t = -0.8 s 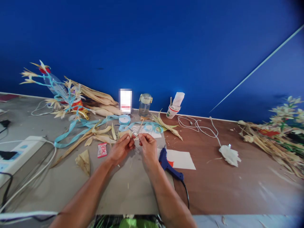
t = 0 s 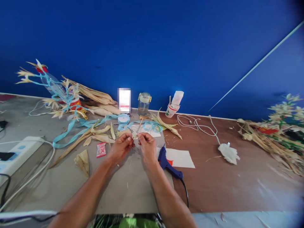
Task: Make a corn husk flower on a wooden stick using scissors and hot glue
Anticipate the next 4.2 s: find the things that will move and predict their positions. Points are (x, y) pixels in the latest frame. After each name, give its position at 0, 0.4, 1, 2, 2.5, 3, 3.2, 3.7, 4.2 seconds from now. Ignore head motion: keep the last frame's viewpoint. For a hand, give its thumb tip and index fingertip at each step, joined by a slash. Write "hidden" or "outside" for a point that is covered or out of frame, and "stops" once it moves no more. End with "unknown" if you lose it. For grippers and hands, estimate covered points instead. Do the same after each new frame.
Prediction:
left hand: (133, 138)/(131, 138) (132, 138)/(131, 138) (134, 140)/(134, 140) (133, 140)/(132, 139) (135, 141)/(132, 139) (135, 142)/(134, 142) stops

